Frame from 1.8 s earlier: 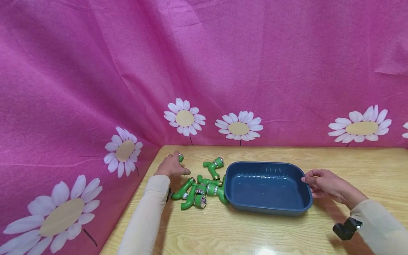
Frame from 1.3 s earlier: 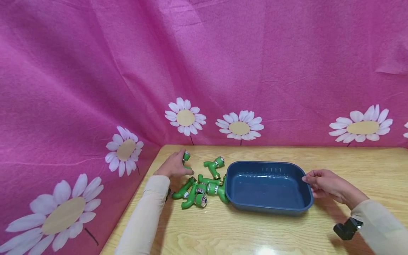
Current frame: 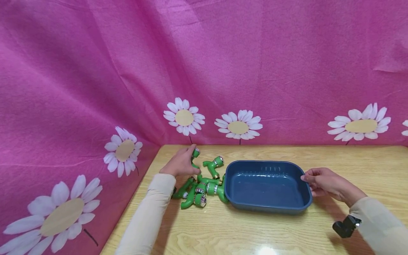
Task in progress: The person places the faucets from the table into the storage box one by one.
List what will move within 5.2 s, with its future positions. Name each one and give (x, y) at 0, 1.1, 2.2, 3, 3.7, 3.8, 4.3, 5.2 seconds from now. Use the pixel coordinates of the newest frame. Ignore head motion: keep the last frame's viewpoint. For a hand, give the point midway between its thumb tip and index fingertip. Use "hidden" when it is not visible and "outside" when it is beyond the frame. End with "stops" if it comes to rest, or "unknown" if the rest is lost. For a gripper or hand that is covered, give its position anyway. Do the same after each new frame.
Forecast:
green faucet: (194, 157) (218, 156) (228, 161) (239, 166) (253, 170) (255, 170) (260, 170) (267, 173)
left hand: (202, 156) (224, 157) (235, 162) (247, 167) (260, 171) (262, 171) (267, 173) (271, 176)

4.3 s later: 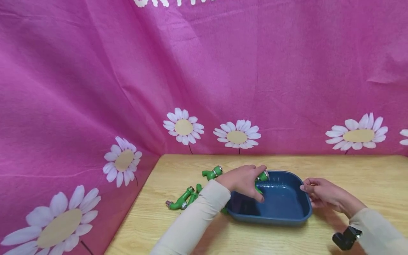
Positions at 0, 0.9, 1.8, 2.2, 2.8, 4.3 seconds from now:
green faucet: (259, 179) (265, 182) (275, 185) (277, 186) (280, 188) (284, 193)
left hand: (266, 181) (270, 185) (278, 188) (281, 189) (282, 191) (285, 196)

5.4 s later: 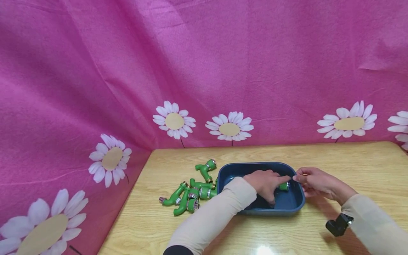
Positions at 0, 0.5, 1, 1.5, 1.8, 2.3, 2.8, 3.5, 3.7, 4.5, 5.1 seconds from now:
left hand: (282, 189) (283, 189) (281, 188) (274, 193) (275, 193) (273, 193) (274, 190) (274, 188) (275, 187) (271, 176) (253, 161)

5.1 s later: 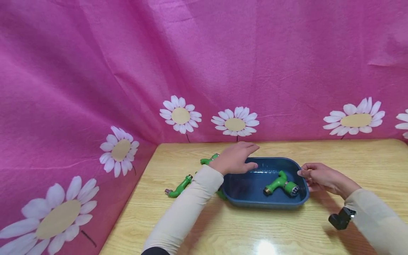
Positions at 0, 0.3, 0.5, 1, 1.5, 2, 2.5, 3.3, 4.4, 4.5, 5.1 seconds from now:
left hand: (258, 156) (244, 147) (236, 144) (229, 146) (221, 150) unknown

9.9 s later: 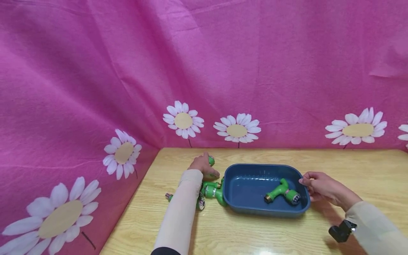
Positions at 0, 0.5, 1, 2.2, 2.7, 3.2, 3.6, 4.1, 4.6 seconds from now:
green faucet: (210, 163) (210, 160) (210, 159) (219, 154) (232, 153) (246, 161) (254, 163) (262, 169) (268, 181)
left hand: (216, 165) (217, 165) (216, 164) (227, 157) (239, 155) (252, 163) (259, 166) (266, 174) (271, 185)

